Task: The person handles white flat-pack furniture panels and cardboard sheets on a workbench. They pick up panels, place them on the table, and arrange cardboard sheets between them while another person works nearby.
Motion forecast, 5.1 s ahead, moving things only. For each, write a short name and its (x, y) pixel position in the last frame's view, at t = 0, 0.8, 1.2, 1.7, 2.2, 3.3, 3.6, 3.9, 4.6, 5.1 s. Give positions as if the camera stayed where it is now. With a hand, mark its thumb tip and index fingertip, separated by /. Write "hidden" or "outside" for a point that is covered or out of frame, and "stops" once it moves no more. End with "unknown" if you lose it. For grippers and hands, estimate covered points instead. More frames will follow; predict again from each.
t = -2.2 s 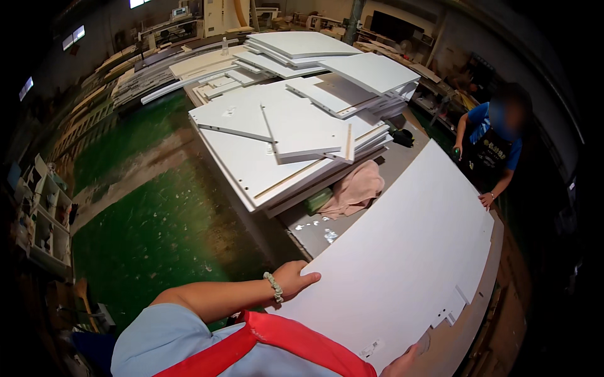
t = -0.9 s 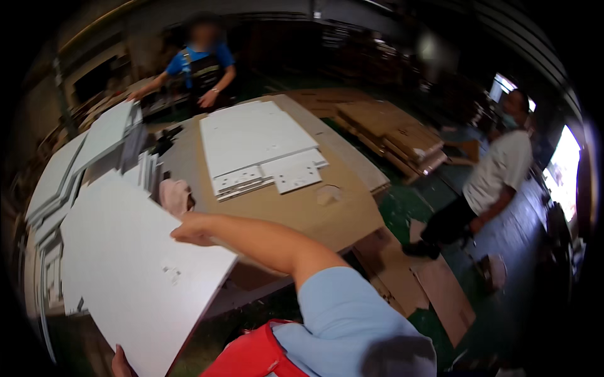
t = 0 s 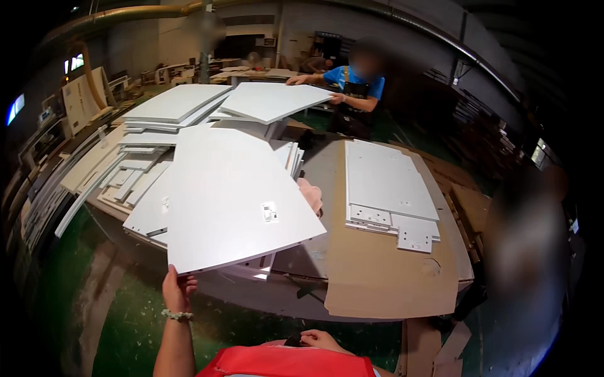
small white drilled panel: (415, 235) (415, 235) (415, 235) (415, 235) (427, 221) (425, 221) (422, 224) (422, 224) (422, 224) hidden
wide white grooved panel: (274, 100) (274, 100) (274, 100) (274, 100) (274, 100) (274, 100) (370, 180) (390, 175) (370, 180) (370, 180)
left hand: (168, 266)/(182, 270) (237, 349)/(233, 351) (252, 335)/(248, 338) (319, 305)/(319, 304) (347, 274)/(346, 275) (340, 229)/(326, 220) (326, 209)/(313, 206) (333, 219)/(325, 218) (337, 235)/(325, 235) (323, 324)/(320, 328)
right hand: (303, 337)/(302, 335) (315, 346)/(313, 345) (346, 338)/(341, 339) (405, 249)/(400, 251) (415, 239)/(421, 235) (409, 224)/(412, 216) (394, 229)/(399, 218) (399, 233)/(402, 224) (388, 260)/(389, 242) (354, 298)/(347, 293)

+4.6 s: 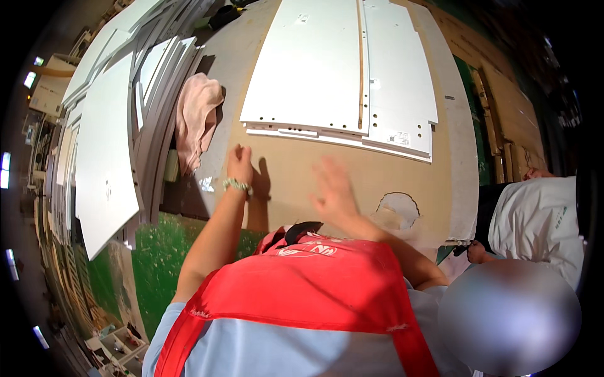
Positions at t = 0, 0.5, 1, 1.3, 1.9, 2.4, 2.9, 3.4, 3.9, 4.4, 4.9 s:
left hand: (247, 149)/(239, 145) (226, 272)/(230, 271) (147, 305)/(147, 301) (119, 281)/(121, 277) (94, 246)/(96, 245) (79, 202)/(81, 201) (79, 188)/(81, 188) (69, 128)/(71, 127) (75, 102)/(78, 105) stops
right hand: (312, 197)/(318, 166) (242, 258)/(238, 248) (103, 166)/(110, 154) (105, 150)/(114, 141) (65, 175)/(68, 169) (99, 143)/(104, 140) (120, 101)/(125, 97) (77, 114)/(80, 111) (85, 81)/(95, 81) (86, 82)/(95, 83) (69, 108)/(72, 105)

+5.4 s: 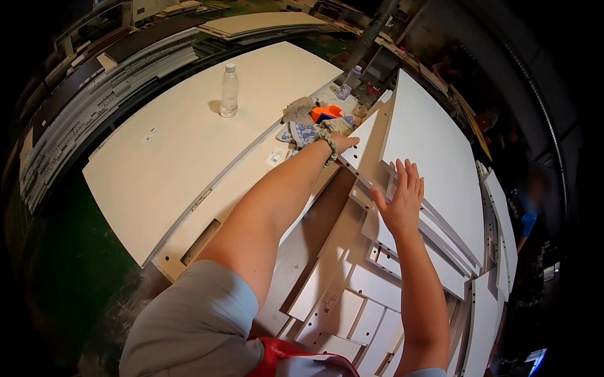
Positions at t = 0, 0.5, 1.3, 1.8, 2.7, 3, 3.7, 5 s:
long narrow white grooved panel: (370, 137) (364, 137) (320, 159) (327, 167) (229, 245) (245, 340) outside outside
left hand: (361, 140)/(351, 150) (356, 132)/(347, 139) (258, 161)/(255, 173) (247, 184)/(249, 191) (149, 317)/(156, 301) (202, 369)/(206, 352) outside outside
right hand: (377, 190)/(401, 164) (404, 182)/(406, 155) (394, 188)/(398, 160) (338, 228)/(332, 230) (264, 312)/(262, 298) outside/(300, 371) outside outside

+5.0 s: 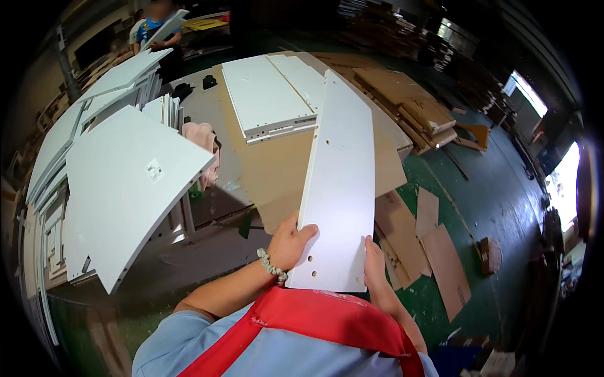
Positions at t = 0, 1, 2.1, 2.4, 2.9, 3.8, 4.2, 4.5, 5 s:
long narrow white grooved panel: (338, 184) (351, 99) (319, 93) stops
left hand: (314, 228)/(315, 219) (246, 126)/(231, 125) (238, 134)/(227, 141) (238, 131)/(231, 137) (232, 155)/(230, 157) (236, 162)/(227, 159) (232, 160)/(226, 154) (231, 154)/(228, 154) (236, 155)/(236, 157)
right hand: (369, 237)/(358, 248) (382, 104)/(379, 103) (348, 105)/(346, 104) (345, 107)/(344, 105) (369, 128)/(365, 129) (351, 129)/(356, 126) (349, 129)/(353, 124) (349, 131)/(351, 130) (350, 133)/(347, 135)

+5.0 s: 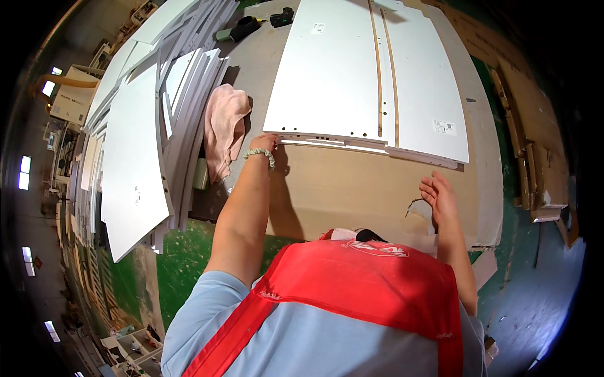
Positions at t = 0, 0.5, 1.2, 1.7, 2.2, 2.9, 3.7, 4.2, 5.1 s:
small white drilled panel: hidden hidden hidden hidden (449, 148) (500, 111) (415, 30) (400, 9) (400, 7)
long narrow white grooved panel: (423, 83) (423, 83) (423, 86) (420, 88) (428, 71) (419, 85) (412, 92) (412, 92) (423, 96)
narrow white drilled board: (300, 139) (286, 143) (306, 140) hidden hidden hidden hidden hidden hidden
left hand: (275, 136)/(276, 138) (273, 146)/(270, 151) (277, 138)/(281, 145) (389, 136)/(391, 147) (401, 95)/(403, 104) (426, 158)/(426, 142) (402, 157)/(409, 127) (402, 156)/(408, 132) (269, 119)/(252, 113)
right hand: (435, 180)/(433, 173) (414, 178)/(409, 173) (441, 154)/(432, 158) (435, 149)/(426, 158) (462, 175)/(456, 172) (514, 143)/(514, 140) (431, 48)/(430, 38) (413, 24)/(406, 16) (465, 160)/(466, 148)

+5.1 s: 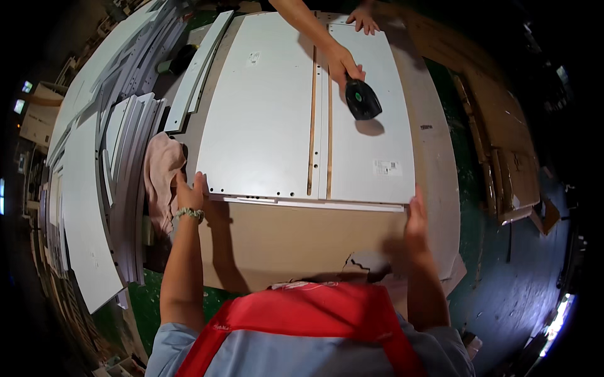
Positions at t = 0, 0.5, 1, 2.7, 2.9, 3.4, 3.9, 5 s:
long narrow white grooved panel: (370, 127) (364, 123) (366, 104) stops
brown cardboard sheet with torn hole: (302, 243) (302, 243) (302, 243) (302, 243) (308, 248) (304, 271) (292, 280) (308, 273)
left hand: (201, 174)/(186, 167) (207, 167)/(207, 166) (206, 215)/(197, 206) (207, 262)/(186, 253) (204, 273)/(184, 270) (200, 305)/(207, 295) (216, 320)/(218, 298) (267, 338)/(266, 335)
right hand: (415, 199)/(417, 183) (405, 195)/(410, 181) (395, 240)/(410, 229) (387, 245)/(406, 232) (419, 277)/(429, 273) (423, 307)/(419, 298) (451, 311)/(445, 299) (405, 330)/(401, 326)

